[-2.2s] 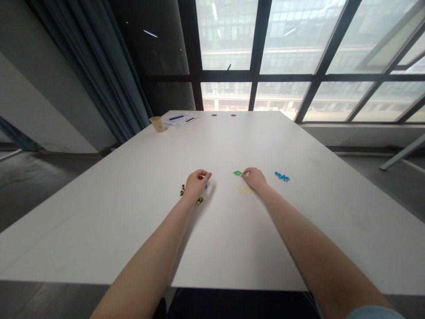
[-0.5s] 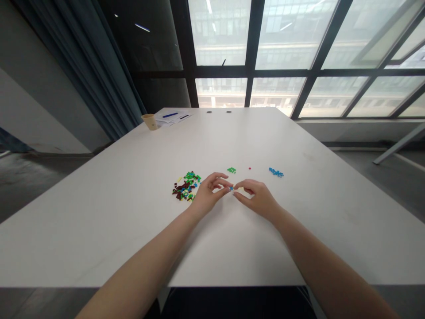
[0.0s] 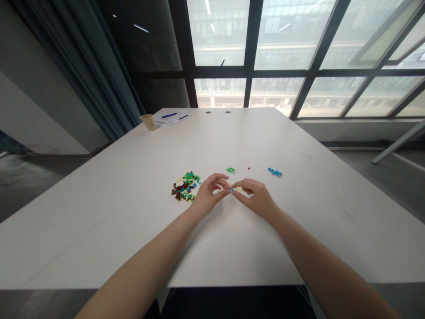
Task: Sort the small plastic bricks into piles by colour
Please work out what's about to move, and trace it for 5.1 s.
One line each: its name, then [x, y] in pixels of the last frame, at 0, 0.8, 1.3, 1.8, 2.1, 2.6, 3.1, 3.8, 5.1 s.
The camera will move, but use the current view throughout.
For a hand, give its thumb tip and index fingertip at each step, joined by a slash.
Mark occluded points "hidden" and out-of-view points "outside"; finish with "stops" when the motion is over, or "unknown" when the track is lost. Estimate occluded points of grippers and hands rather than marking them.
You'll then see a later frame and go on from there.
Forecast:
small blue brick: [231, 190] [251, 174] [281, 177] hidden hidden hidden hidden hidden hidden
small blue brick: hidden hidden hidden hidden hidden hidden [232, 190] [235, 193] [251, 178]
left hand: [232, 191]/[227, 179] [230, 193]/[230, 185] [226, 189]/[225, 181] [196, 169]/[196, 167] [198, 183]/[199, 182] [202, 179]/[204, 179] [232, 190]/[232, 190] [233, 193]/[234, 193] [232, 204]/[230, 208]
right hand: [235, 192]/[232, 190] [255, 175]/[253, 173] [283, 180]/[284, 178] [283, 164]/[288, 175] [262, 179]/[274, 185] [260, 179]/[273, 185] [251, 186]/[264, 191] [241, 196]/[238, 194] [255, 178]/[253, 178]

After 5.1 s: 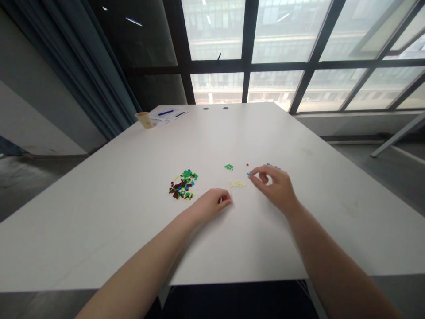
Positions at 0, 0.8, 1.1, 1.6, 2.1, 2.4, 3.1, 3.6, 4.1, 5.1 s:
small green brick: hidden hidden hidden hidden hidden hidden [230, 190] [231, 193] [233, 193] [235, 168]
left hand: [231, 202]/[229, 206] [226, 194]/[225, 198] [190, 172]/[194, 172] [195, 180]/[197, 179] [196, 180]/[198, 180] [206, 177]/[209, 177] [230, 193]/[232, 190] [232, 193]/[234, 196] [232, 191]/[233, 195] [212, 175]/[216, 176]
right hand: [254, 175]/[252, 175] [282, 165]/[282, 167] [269, 167]/[281, 175] [264, 171]/[276, 177] [260, 174]/[273, 179] [257, 175]/[270, 180] [245, 184]/[257, 190] [236, 195]/[230, 194] [237, 194]/[233, 192] [238, 168]/[237, 168]

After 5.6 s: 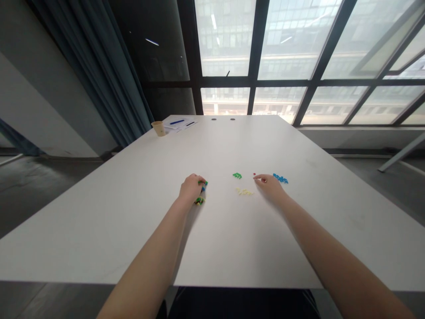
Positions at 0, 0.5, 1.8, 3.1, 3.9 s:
small blue brick: hidden hidden [240, 193] [272, 174] hidden
left hand: [202, 184]/[206, 184] [205, 185]/[207, 186] [241, 196]/[238, 194] [242, 199]/[239, 197] [233, 188]/[231, 187]
right hand: [257, 180]/[254, 180] [261, 185]/[260, 187] [249, 194]/[246, 191] [275, 176]/[273, 176] [288, 173]/[288, 176]

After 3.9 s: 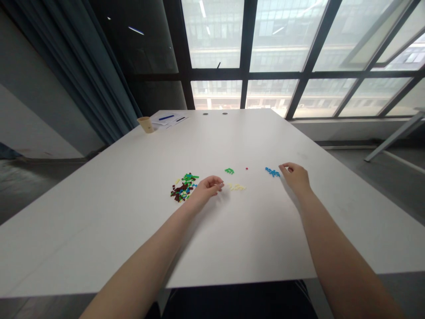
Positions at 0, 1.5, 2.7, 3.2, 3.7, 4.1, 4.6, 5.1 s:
small blue brick: [196, 185] [232, 191] [235, 192] [254, 175] [277, 177] [276, 177] hidden hidden
left hand: [224, 184]/[222, 183] [232, 191]/[234, 191] [235, 194]/[232, 190] [234, 193]/[233, 194] [230, 190]/[230, 189] [208, 176]/[209, 175] [200, 193]/[199, 193] [216, 183]/[217, 185]
right hand: [280, 167]/[280, 170] [246, 191]/[259, 196] [239, 195]/[237, 194] [257, 176]/[255, 176] [279, 179]/[279, 178] [276, 168]/[280, 176] [260, 180]/[273, 185] [255, 182]/[269, 187]

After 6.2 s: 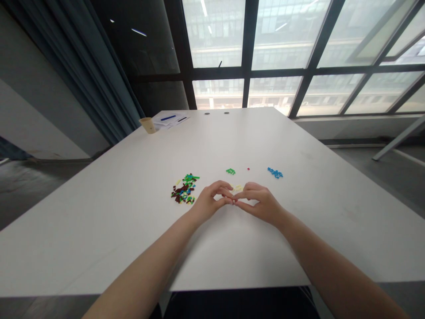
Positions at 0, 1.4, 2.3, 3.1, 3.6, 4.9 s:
tiny pale yellow brick: [233, 200] [248, 188] hidden hidden hidden hidden
tiny pale yellow brick: hidden hidden hidden hidden [231, 192] [249, 189]
left hand: [235, 200]/[231, 191] [235, 202]/[236, 193] [196, 187]/[198, 189] [211, 189]/[211, 190] [232, 194]/[228, 192] [237, 201]/[235, 202]
right hand: [237, 204]/[232, 201] [252, 188]/[249, 189] [261, 180]/[258, 182] [259, 184]/[256, 185] [246, 192]/[242, 191] [253, 191]/[250, 192]

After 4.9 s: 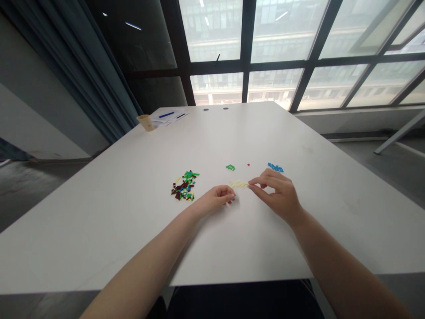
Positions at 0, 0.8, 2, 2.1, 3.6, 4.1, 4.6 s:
left hand: [236, 197]/[235, 198] [230, 185]/[228, 186] [195, 189]/[195, 190] [197, 199]/[198, 193] [204, 183]/[205, 179] [228, 185]/[228, 179] [232, 189]/[232, 181]
right hand: [252, 186]/[249, 187] [244, 187]/[243, 188] [259, 173]/[269, 181] [259, 173]/[269, 181] [256, 175]/[266, 183] [251, 177]/[256, 185] [237, 193]/[230, 188]

